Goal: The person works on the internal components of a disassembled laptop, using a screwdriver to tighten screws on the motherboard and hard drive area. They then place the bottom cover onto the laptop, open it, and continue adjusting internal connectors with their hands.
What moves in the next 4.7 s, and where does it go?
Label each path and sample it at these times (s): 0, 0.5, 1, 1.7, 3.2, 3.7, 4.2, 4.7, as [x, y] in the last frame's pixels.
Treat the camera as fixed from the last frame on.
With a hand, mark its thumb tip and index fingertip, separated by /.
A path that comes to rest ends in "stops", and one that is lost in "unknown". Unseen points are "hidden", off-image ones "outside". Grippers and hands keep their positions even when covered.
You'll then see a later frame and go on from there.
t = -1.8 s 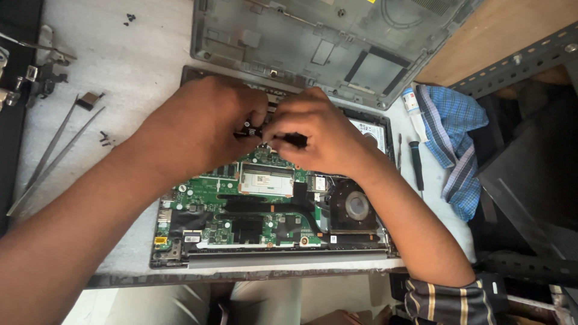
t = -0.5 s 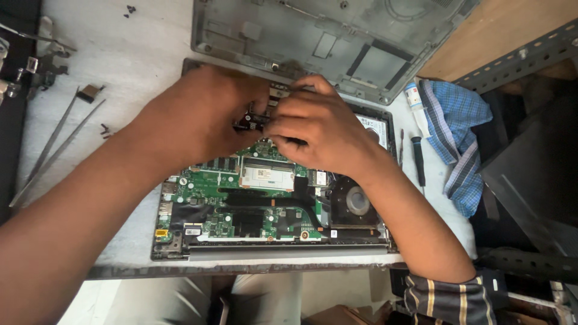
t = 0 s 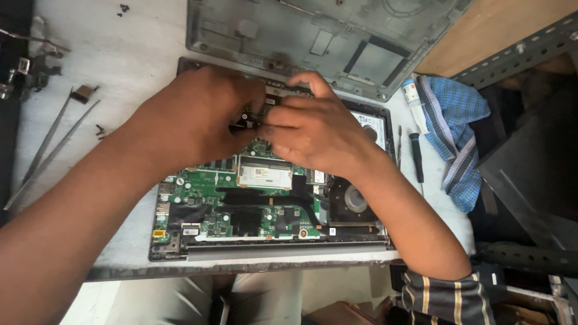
left hand: [250, 135]/[246, 113] [248, 137]/[249, 116] [249, 131]/[249, 115] [252, 135]/[250, 107] [250, 134]/[255, 97] [253, 135]/[256, 99] [253, 134]/[255, 101] [252, 136]/[259, 99]
right hand: [271, 142]/[264, 138] [275, 142]/[266, 138] [276, 142]/[267, 133] [275, 138]/[272, 133] [277, 132]/[271, 135] stops

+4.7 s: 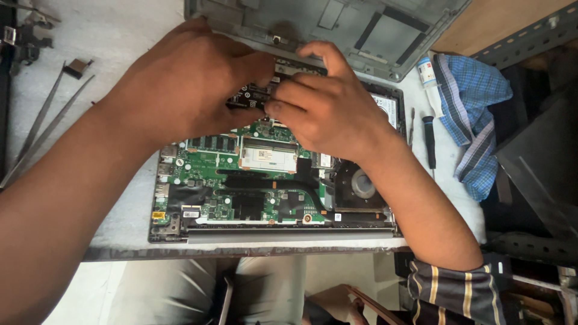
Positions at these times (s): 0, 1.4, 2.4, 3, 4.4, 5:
left hand: [254, 117]/[261, 76] [245, 124]/[260, 118] [249, 129]/[257, 124] [244, 130]/[259, 121] [237, 136]/[234, 130] [236, 132]/[254, 126]
right hand: [279, 109]/[274, 112] [284, 125]/[306, 108] [286, 105]/[282, 111] [277, 117]/[283, 101] [276, 124]/[289, 99] [274, 114]/[293, 88]

